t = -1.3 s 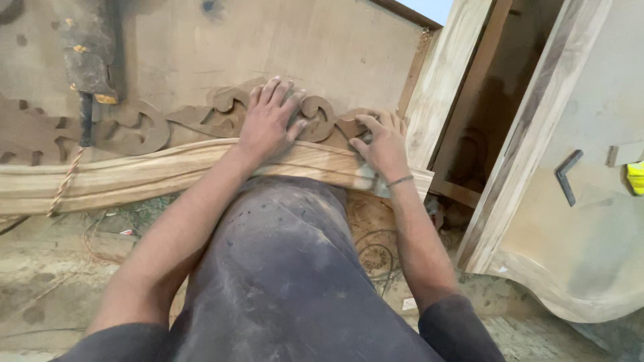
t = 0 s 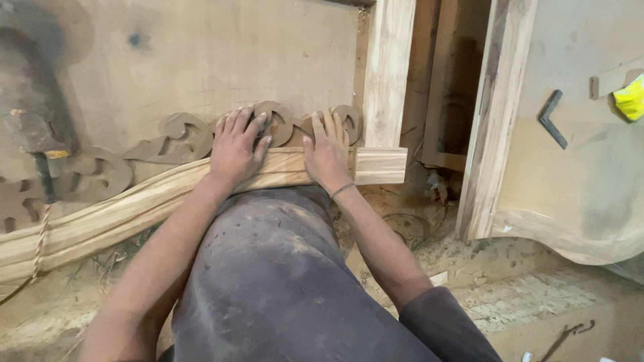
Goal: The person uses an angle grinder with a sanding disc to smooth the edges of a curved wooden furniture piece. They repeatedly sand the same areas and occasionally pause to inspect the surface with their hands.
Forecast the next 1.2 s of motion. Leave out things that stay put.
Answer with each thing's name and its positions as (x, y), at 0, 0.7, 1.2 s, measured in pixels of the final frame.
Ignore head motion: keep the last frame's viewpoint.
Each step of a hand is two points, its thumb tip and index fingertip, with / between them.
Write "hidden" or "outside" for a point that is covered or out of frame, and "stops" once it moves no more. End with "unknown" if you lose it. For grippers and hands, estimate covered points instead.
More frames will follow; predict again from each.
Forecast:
left hand: (270, 139)/(264, 114) (159, 189)/(133, 180) (86, 225)/(66, 230)
right hand: (304, 136)/(316, 109) (248, 149)/(245, 121) (55, 93)/(78, 50)

